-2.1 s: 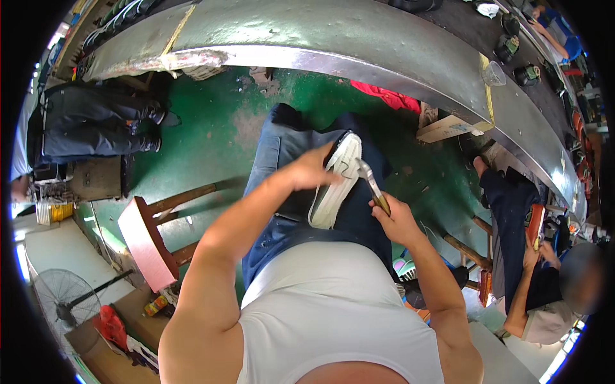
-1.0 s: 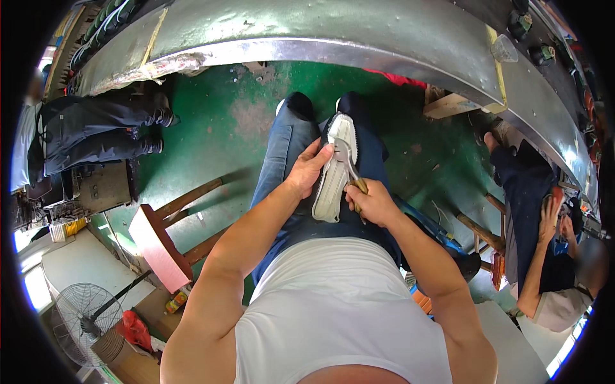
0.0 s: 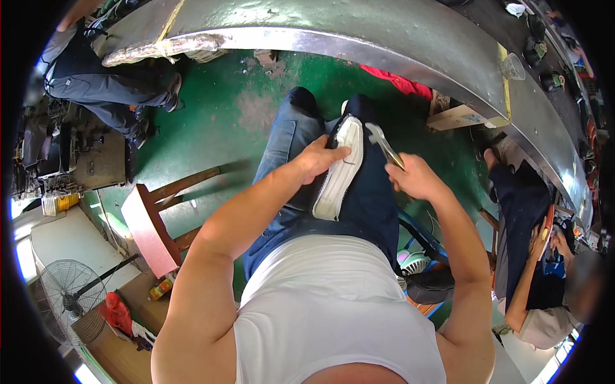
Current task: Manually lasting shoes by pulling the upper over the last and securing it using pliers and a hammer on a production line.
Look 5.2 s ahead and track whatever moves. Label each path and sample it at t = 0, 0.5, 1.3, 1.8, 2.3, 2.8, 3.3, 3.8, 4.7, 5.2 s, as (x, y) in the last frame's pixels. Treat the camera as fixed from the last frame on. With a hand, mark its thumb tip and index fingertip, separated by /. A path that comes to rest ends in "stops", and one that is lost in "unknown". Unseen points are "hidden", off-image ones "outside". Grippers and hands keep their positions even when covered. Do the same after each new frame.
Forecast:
metal lasting pliers: (386, 149) (351, 189) (364, 220) (358, 201) (363, 209) (368, 212) (368, 212) (368, 212) (404, 181) (475, 171)
black shoe on green last with white insole: (339, 168) (339, 169) (349, 167) (348, 164) (334, 69) (341, 62) (348, 60) (498, 19) (508, 26) (508, 26)
left hand: (352, 149)/(335, 140) (350, 152)/(338, 146) (348, 184)/(327, 143) (341, 201)/(319, 152) (292, 64)/(347, 69) (305, 47)/(350, 49) (316, 45)/(357, 51) (299, 118)/(300, 108) (240, 152)/(243, 154) (184, 161)/(191, 160)
right hand: (385, 168)/(393, 175) (371, 199)/(372, 188) (377, 232)/(380, 225) (365, 212)/(373, 208) (372, 220)/(381, 208) (382, 89)/(376, 56) (383, 36)/(391, 10) outside (396, 186)/(393, 191) (451, 185)/(456, 177)

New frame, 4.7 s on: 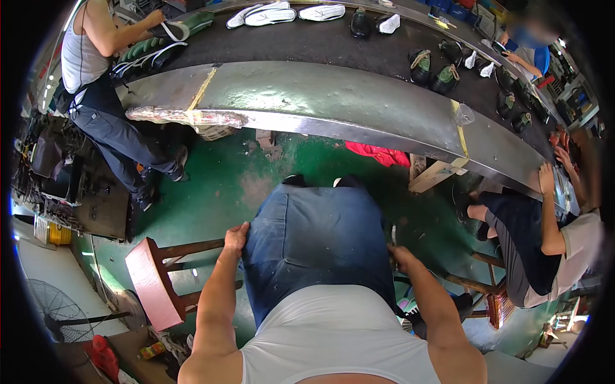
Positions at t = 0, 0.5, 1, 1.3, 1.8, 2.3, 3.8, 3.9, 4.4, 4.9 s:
metal lasting pliers: (394, 240) (452, 212) (418, 282) (402, 180) (338, 79) (336, 93) (333, 115) (346, 171) (372, 224) (344, 224)
black shoe on green last with S-marked white insole: (270, 17) (270, 17) (270, 17) (270, 17) (270, 17) (296, 8) (264, 47) (270, 51) (306, 137) (316, 222)
black shoe on green last with S-marked white insole: (272, 8) (272, 8) (272, 8) (272, 8) (272, 8) (283, 8) (224, 75) (224, 74) (223, 98) (223, 98)
left hand: (248, 222)/(249, 226) (208, 217)/(213, 218) (233, 276)/(227, 277) (216, 163)/(213, 159) (263, 40)/(246, 43) (277, 18)/(264, 20) (233, 112)/(218, 91) (254, 101)/(235, 76) (300, 142)/(294, 120) (318, 204)/(316, 185)
right hand: (387, 245)/(385, 251) (433, 229)/(437, 222) (413, 287)/(423, 278) (405, 193)/(413, 173) (343, 83)/(345, 68) (345, 92)/(343, 75) (345, 124)/(351, 106) (351, 178)/(359, 160) (365, 242)/(364, 239) (346, 240)/(339, 237)

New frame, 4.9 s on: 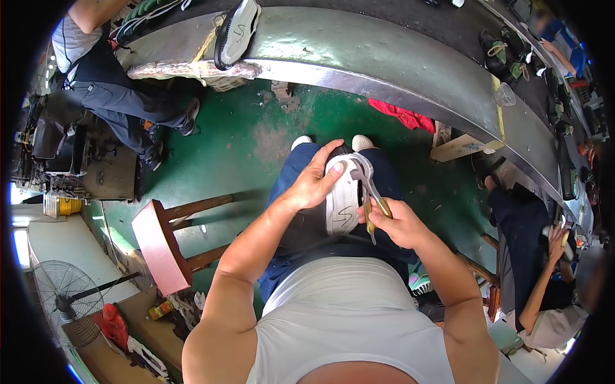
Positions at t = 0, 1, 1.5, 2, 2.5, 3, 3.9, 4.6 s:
metal lasting pliers: (370, 192) (380, 169) (392, 177) (368, 210) (374, 196) (366, 222) (392, 168) (374, 168)
black shoe on green last with S-marked white insole: (343, 194) (352, 186) (361, 188) (361, 190) (360, 189) (359, 183) (361, 177) (357, 182)
left hand: (343, 168)/(341, 145) (351, 174)/(350, 153) (341, 212)/(343, 175) (340, 190)/(342, 185) (331, 185)/(342, 182) (330, 183)/(337, 180) (353, 191)/(357, 166) (347, 200)/(331, 180)
right hand: (371, 212)/(363, 207) (377, 189)/(386, 192) (386, 203)/(393, 192) (386, 226)/(387, 212) (399, 203)/(386, 185) (378, 230)/(376, 219) (392, 186)/(397, 185) (380, 186)/(384, 185)

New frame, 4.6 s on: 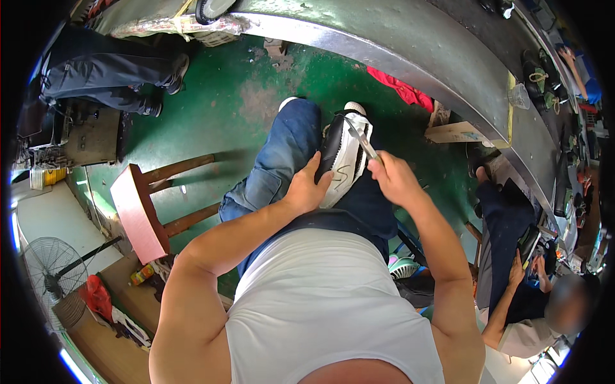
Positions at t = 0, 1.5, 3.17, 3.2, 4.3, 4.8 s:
metal lasting pliers: (365, 144) (355, 179) (374, 146) (373, 144) (354, 197) (385, 174)
black shoe on green last with S-marked white insole: (345, 157) (339, 170) (344, 170) (344, 170) (345, 169) (340, 154)
left hand: (332, 175)/(317, 150) (324, 162)/(328, 151) (341, 172)/(346, 144) (342, 172)/(343, 141) (333, 207)/(323, 162) (318, 180)/(316, 146)
right hand: (369, 165)/(374, 163) (365, 200)/(371, 195) (376, 158)/(381, 172) (375, 158)/(380, 172) (361, 214)/(371, 211) (389, 181)/(375, 187)

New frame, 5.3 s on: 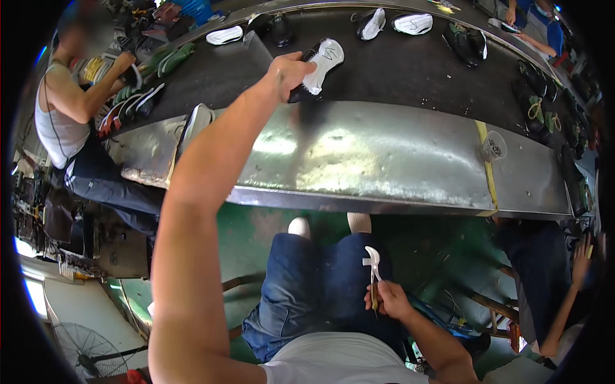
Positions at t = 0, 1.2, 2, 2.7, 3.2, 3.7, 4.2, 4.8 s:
metal lasting pliers: (374, 276) (375, 267) (370, 256) (369, 257) (370, 257) (369, 258) (371, 257) (376, 257)
black shoe on green last with S-marked white insole: (317, 69) (394, 78) stops
black shoe on green last with S-marked white insole: (195, 127) (195, 127) (195, 127) (195, 127) (195, 127) (195, 127) (195, 127) (193, 156)
left hand: (304, 63)/(292, 53) (291, 63)/(288, 71) (322, 38)/(327, 30) (334, 43)/(334, 39) (328, 71)/(324, 69) (338, 49)/(337, 43) (353, 47)/(357, 39) (207, 118)/(196, 105)
right hand: (378, 280)/(365, 290) (382, 269)/(368, 280) (378, 252)/(364, 265) (377, 255)/(363, 267) (377, 256)/(362, 267) (377, 256)/(362, 269) (379, 254)/(363, 268) (382, 260)/(368, 272)

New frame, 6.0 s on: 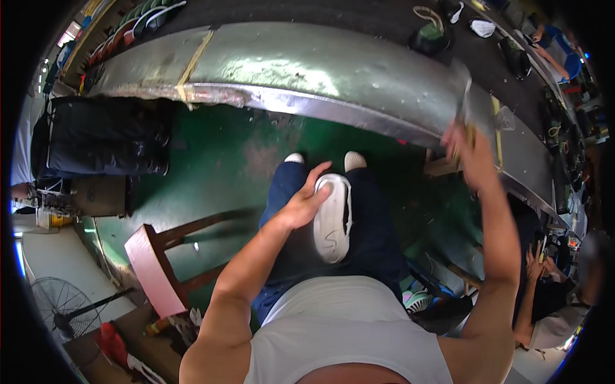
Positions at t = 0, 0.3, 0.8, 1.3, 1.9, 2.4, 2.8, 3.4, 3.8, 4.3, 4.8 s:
metal lasting pliers: (462, 108) (369, 227) (373, 220) (363, 214) (373, 197) (377, 209) (381, 241) (360, 230) (366, 201) (363, 195) (386, 222)
black shoe on green last with S-marked white insole: (332, 217) (341, 229) (342, 238) (340, 235) (340, 226) (350, 223) (356, 223) (350, 214) (348, 215) (353, 216) (346, 213)
left hand: (329, 187)/(329, 166) (339, 191)/(341, 172) (346, 197)/(343, 176) (338, 194)/(339, 176) (336, 199)/(331, 175) (334, 234)/(337, 199) (344, 247)/(335, 208) (326, 198)/(334, 199) (337, 205)/(333, 188) (352, 224)/(351, 199) (334, 240)/(320, 200)
right hand: (450, 132)/(450, 129) (374, 251)/(364, 245) (374, 239)/(369, 240) (375, 233)/(377, 224) (368, 220)/(372, 222) (364, 228)/(368, 220) (391, 254)/(391, 236) (370, 241)/(371, 229) (374, 216)/(377, 206) (371, 204)/(379, 207) (383, 238)/(380, 238)

